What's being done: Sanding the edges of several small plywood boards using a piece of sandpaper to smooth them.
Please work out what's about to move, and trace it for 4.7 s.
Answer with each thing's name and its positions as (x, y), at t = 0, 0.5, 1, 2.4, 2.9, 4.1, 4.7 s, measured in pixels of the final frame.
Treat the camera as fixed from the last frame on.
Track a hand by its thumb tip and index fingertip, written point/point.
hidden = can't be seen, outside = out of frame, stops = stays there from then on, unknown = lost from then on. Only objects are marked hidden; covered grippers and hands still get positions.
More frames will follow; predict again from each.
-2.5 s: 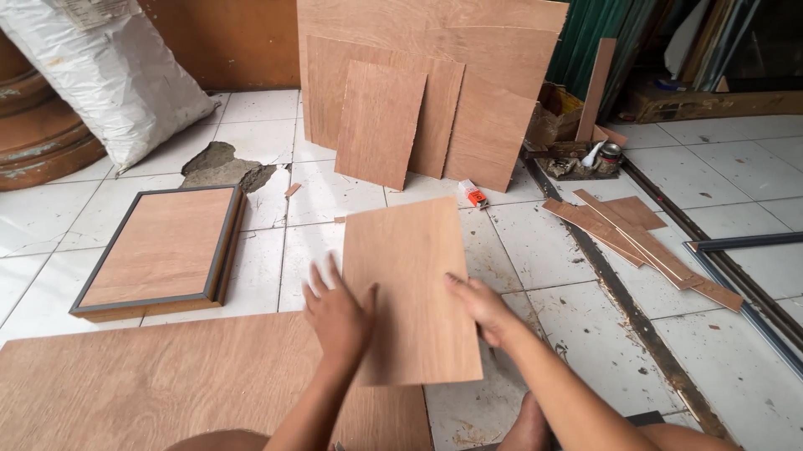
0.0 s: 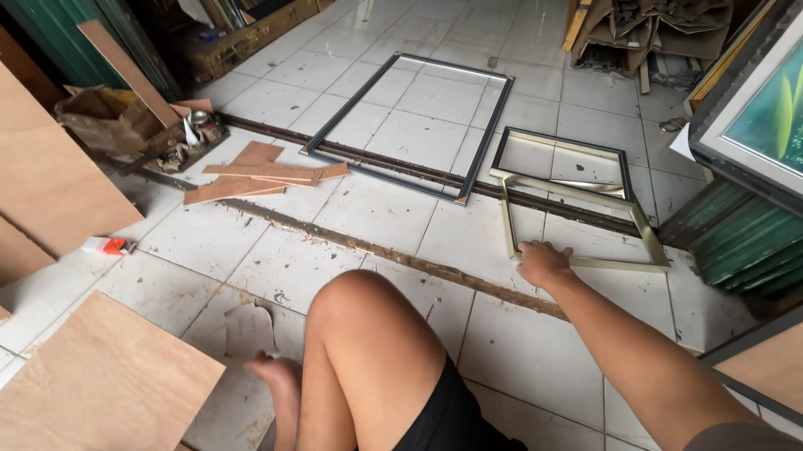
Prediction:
small light plywood board: hidden hidden (97, 382) (340, 322) (347, 319) (317, 301) (256, 294)
small dark grey and gold picture frame: (583, 225) (548, 253) (372, 208) (346, 347) (355, 333) (318, 303) (257, 296)
right hand: (521, 264)/(521, 248) (474, 275)/(474, 262) (399, 227)/(401, 216) (392, 253)/(389, 270) (387, 270)/(394, 263) (364, 291)/(374, 283) (346, 295)/(350, 307)

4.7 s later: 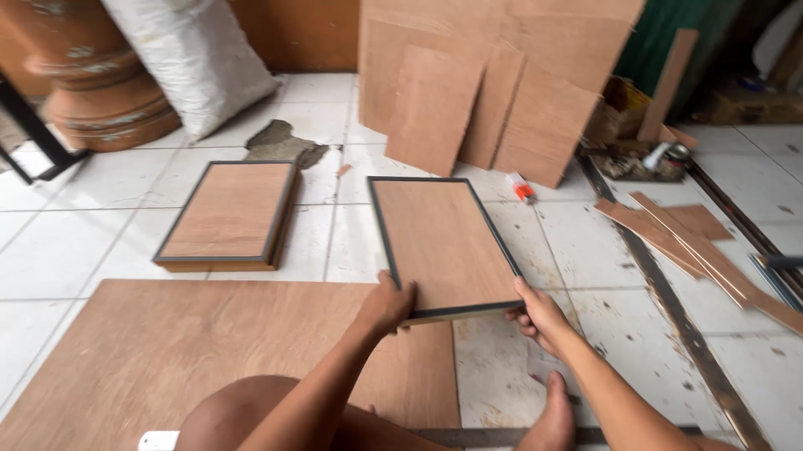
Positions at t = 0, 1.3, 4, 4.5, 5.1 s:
small light plywood board: (444, 244) (184, 170) (199, 213) stops
small dark grey and gold picture frame: (444, 247) (187, 172) (199, 215) stops
small reddish plywood board: (434, 110) (434, 110) (434, 110) (434, 110) (432, 180)
left hand: (417, 282)/(392, 281) (243, 323)/(210, 292) (432, 341)/(426, 328) unknown
right hand: (518, 279)/(511, 292) (230, 204)/(231, 212) (456, 284)/(462, 285) (482, 196)/(485, 196) (462, 230)/(464, 209)

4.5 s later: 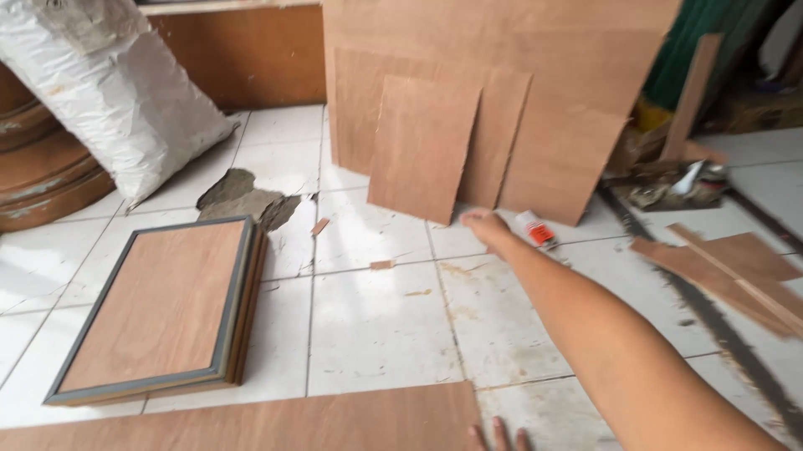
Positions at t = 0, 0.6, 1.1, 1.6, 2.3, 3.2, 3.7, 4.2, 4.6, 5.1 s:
small reddish plywood board: (423, 148) (409, 218) (422, 306) (394, 337) (416, 353) (439, 379) (438, 388) (441, 393) (443, 396) (450, 398)
piece of sandpaper: hidden hidden hidden hidden (484, 334) (422, 304) (464, 307) (479, 313) (426, 321) (387, 329)
right hand: (461, 221)/(463, 220) (455, 258)/(452, 236) (491, 353)/(500, 325) (525, 436)/(536, 409) (511, 322)/(507, 315) (426, 310)/(408, 292) (466, 315)/(457, 305) (483, 319)/(475, 304) (433, 324)/(416, 310) (393, 337)/(374, 312)

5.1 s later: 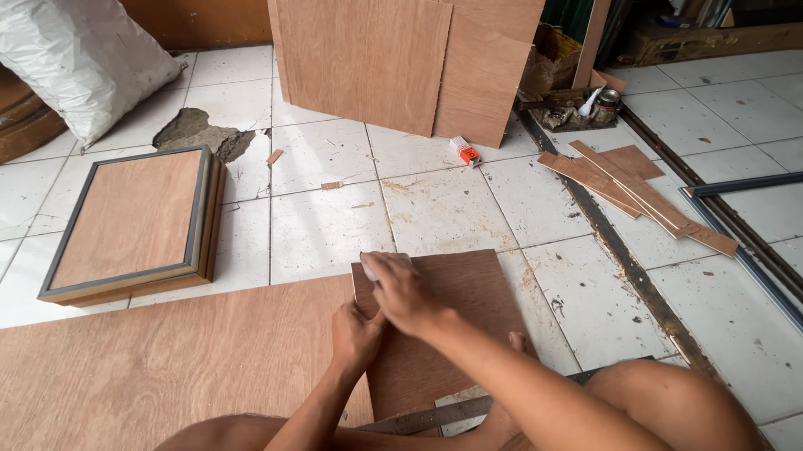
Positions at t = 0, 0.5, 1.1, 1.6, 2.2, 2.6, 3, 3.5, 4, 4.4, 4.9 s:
piece of sandpaper: (374, 267) (392, 266) (405, 264) (458, 259) (403, 266) (359, 274) (374, 271) (446, 259) (444, 259) (457, 256) (391, 265)
right hand: (380, 275)/(360, 250) (395, 276)/(380, 258) (408, 273)/(392, 259) (459, 267)/(452, 249) (411, 263)/(392, 250) (373, 275)/(351, 263) (385, 274)/(360, 256) (456, 263)/(437, 248) (451, 258)/(436, 248) (469, 260)/(449, 245) (402, 269)/(381, 254)

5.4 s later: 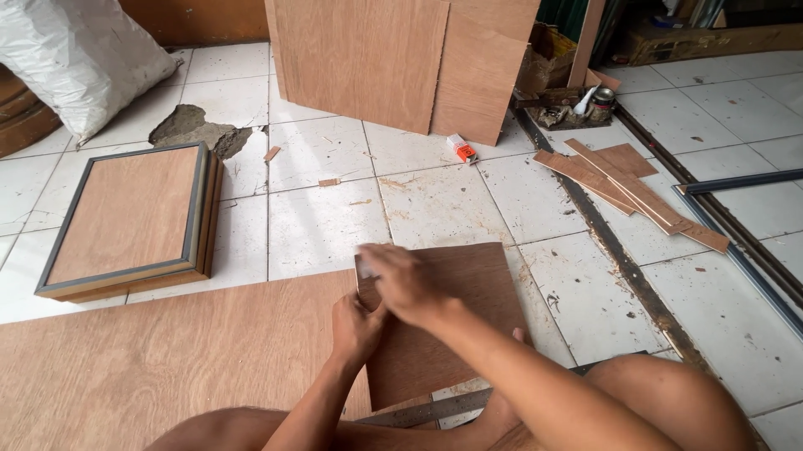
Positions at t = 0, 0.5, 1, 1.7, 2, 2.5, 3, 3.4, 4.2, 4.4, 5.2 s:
small reddish plywood board: (442, 326) (436, 322) (438, 322) (435, 325) (438, 324) (436, 322) (441, 321) (437, 322) (423, 265) (441, 272) (448, 265)
piece of sandpaper: (365, 266) (461, 244) (443, 248) (464, 248) (403, 255) (420, 248) (404, 255) (474, 241) (507, 241) (506, 207) (462, 160)
left hand: (387, 303)/(378, 312) (396, 302)/(383, 311) (398, 301)/(385, 308) (397, 302)/(384, 312) (393, 304)/(379, 314) (396, 301)/(379, 313) (401, 305)/(381, 315) (403, 301)/(386, 310) (387, 279)/(382, 302) (394, 296)/(398, 298) (372, 267)/(348, 240)
right hand: (378, 265)/(349, 248) (470, 248)/(453, 241) (453, 246)/(434, 237) (475, 256)/(458, 249) (411, 254)/(392, 245) (416, 254)/(396, 237) (409, 254)/(389, 240) (481, 246)/(463, 233) (509, 238)/(510, 232) (514, 212)/(514, 187) (458, 168)/(446, 163)

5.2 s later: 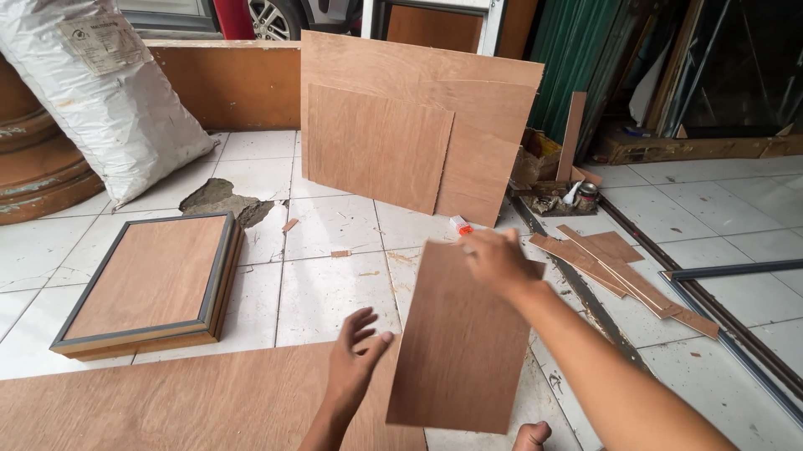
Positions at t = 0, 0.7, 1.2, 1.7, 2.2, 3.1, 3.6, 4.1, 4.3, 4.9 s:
small reddish plywood board: (462, 338) (435, 377) (437, 384) (437, 385) (434, 386) (437, 390) (439, 393) (439, 393) (441, 388) (439, 395)
piece of sandpaper: (474, 243) (437, 281) (455, 286) (458, 296) (409, 303) (447, 292) (451, 302) (436, 311) (394, 331) (426, 314)
left hand: (394, 336)/(371, 311) (399, 347)/(398, 346) (398, 348)/(394, 352) (397, 349)/(394, 354) (394, 355)/(389, 371) (396, 357)/(393, 365) (401, 360)/(394, 375) stops
right hand: (471, 250)/(460, 245) (436, 297)/(423, 271) (454, 296)/(447, 268) (458, 317)/(450, 283) (415, 303)/(395, 284) (461, 297)/(441, 285) (459, 315)/(441, 290) (449, 319)/(428, 294) (392, 345)/(369, 329) (433, 319)/(416, 296)

